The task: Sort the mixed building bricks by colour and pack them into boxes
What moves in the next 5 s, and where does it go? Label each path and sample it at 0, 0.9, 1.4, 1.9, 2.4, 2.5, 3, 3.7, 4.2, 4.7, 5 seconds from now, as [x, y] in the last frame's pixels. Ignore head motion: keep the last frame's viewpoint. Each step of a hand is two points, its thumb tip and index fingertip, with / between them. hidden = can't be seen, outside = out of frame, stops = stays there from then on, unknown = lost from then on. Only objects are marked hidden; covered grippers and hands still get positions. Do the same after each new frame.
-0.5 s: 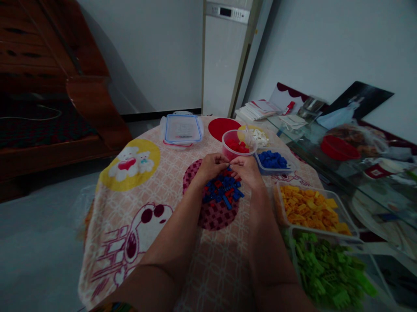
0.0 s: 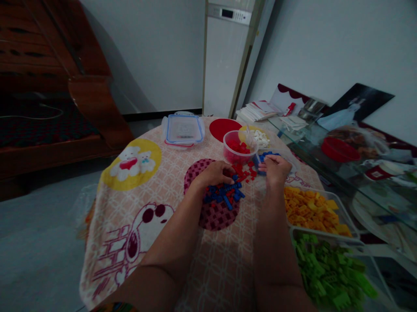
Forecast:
small blue brick: [234, 178] [232, 163] [235, 163] [270, 162] hidden hidden hidden hidden hidden hidden hidden
small blue brick: hidden hidden hidden hidden hidden hidden [238, 167] [238, 165] [269, 162] hidden hidden
left hand: [232, 183]/[236, 176] [230, 168]/[230, 164] [233, 169]/[233, 165] [235, 178]/[237, 177] [233, 177]/[235, 177] [234, 177]/[236, 177] [236, 168]/[237, 166] [237, 166]/[237, 167] [234, 181]/[237, 181] [227, 180]/[237, 180] [227, 178]/[238, 177]
right hand: [266, 159]/[265, 157] [245, 158]/[244, 159] [237, 163]/[236, 161] [272, 158]/[277, 154] [265, 158]/[264, 154] [264, 158]/[263, 154] [242, 166]/[242, 165] [240, 169]/[239, 167] [272, 159]/[275, 156] [273, 158]/[272, 155] [267, 158]/[266, 155]

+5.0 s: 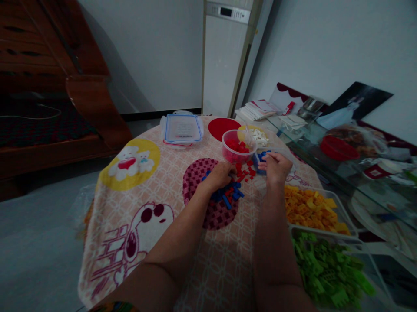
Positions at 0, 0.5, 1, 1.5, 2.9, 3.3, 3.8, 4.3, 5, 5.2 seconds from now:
left hand: [226, 178]/[236, 176] [232, 168]/[236, 164] [234, 166]/[236, 163] [235, 170]/[239, 169] [226, 164]/[228, 163] [231, 162]/[232, 165] [229, 160]/[233, 163] [220, 171]/[221, 168] [222, 178]/[225, 173] [225, 170]/[227, 165]
right hand: [265, 157]/[265, 154] [241, 166]/[240, 164] [232, 173]/[231, 167] [243, 166]/[245, 164] [272, 157]/[270, 154] [234, 166]/[233, 164] [228, 170]/[227, 165] [264, 158]/[267, 155] [260, 155]/[258, 154] [247, 159]/[245, 159]

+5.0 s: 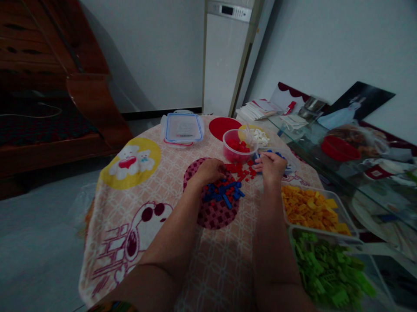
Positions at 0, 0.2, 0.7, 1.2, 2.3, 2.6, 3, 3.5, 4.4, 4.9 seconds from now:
small blue brick: hidden [225, 165] [228, 161] [235, 162] hidden hidden hidden hidden hidden hidden
left hand: [223, 177]/[226, 173] [226, 170]/[227, 165] [229, 162]/[229, 159] [224, 162]/[224, 158] [223, 166]/[225, 164] [226, 163]/[227, 161] [228, 162]/[228, 162] [226, 177]/[229, 172] [226, 173]/[232, 170] [227, 164]/[229, 159]
right hand: [261, 155]/[259, 154] [248, 159]/[246, 158] [227, 170]/[224, 164] [234, 167]/[233, 163] [245, 162]/[244, 160] [227, 172]/[225, 166] [226, 171]/[225, 168] [263, 157]/[265, 154] [261, 156]/[259, 154] [228, 171]/[227, 167]

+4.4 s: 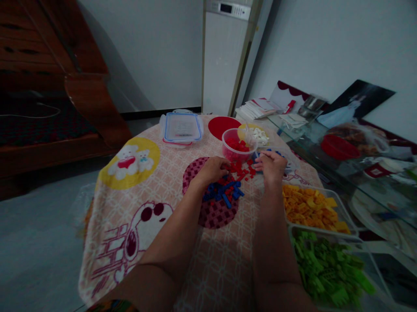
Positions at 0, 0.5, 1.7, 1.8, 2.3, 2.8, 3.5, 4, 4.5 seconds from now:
small blue brick: hidden hidden hidden hidden hidden hidden hidden [237, 177] [238, 164]
left hand: [226, 173]/[231, 169] [226, 163]/[229, 158] [239, 186]/[242, 184] [240, 185]/[240, 183] [239, 181]/[239, 181] [239, 183]/[241, 186] [237, 189]/[241, 189] [234, 178]/[240, 181] [236, 164]/[237, 160]
right hand: [260, 155]/[258, 153] [227, 171]/[227, 166] [267, 156]/[265, 152] [264, 155]/[262, 153] [257, 157]/[255, 155] [254, 157]/[252, 157] [254, 157]/[251, 157] [253, 158]/[251, 159] [235, 169]/[234, 167]

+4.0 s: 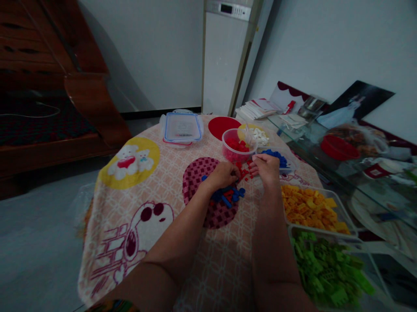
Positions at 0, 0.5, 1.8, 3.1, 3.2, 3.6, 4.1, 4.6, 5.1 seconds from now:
small blue brick: [237, 177] [238, 164] hidden hidden hidden hidden hidden hidden hidden
small blue brick: hidden hidden hidden [238, 161] [245, 159] [268, 163] hidden hidden hidden
left hand: [234, 179]/[240, 181] [236, 164]/[237, 160] [245, 188]/[251, 188] [237, 160]/[239, 160] [239, 164]/[241, 163] [242, 197]/[246, 193] [239, 197]/[243, 198] [243, 175]/[243, 178] [234, 159]/[232, 161]
right hand: [253, 158]/[251, 159] [235, 170]/[234, 167] [261, 157]/[260, 155] [235, 167]/[236, 165] [242, 162]/[243, 160] [275, 158]/[284, 153] [273, 158]/[280, 152] [266, 155]/[267, 150] [236, 163]/[235, 167]

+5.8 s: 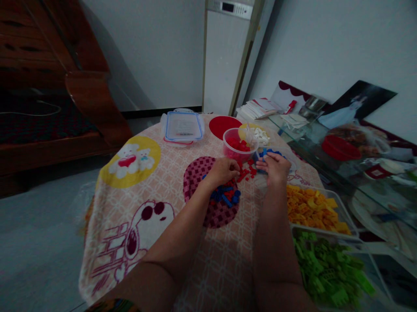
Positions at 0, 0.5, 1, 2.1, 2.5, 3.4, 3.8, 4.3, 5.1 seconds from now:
small blue brick: hidden hidden hidden hidden hidden hidden [232, 169] [253, 158] hidden
left hand: [236, 174]/[239, 173] [239, 193]/[241, 191] [240, 182]/[242, 182] [207, 166]/[206, 166] [209, 187]/[212, 174] [222, 171]/[226, 172] [223, 172]/[227, 171] [222, 171]/[226, 172] [223, 164]/[227, 160]
right hand: [263, 155]/[265, 154] [272, 156]/[275, 152] [262, 155]/[262, 154] [272, 156]/[274, 152] [267, 155]/[267, 150] [230, 172]/[229, 171] [230, 174]/[229, 174] [251, 161]/[251, 157] [243, 157]/[239, 158]

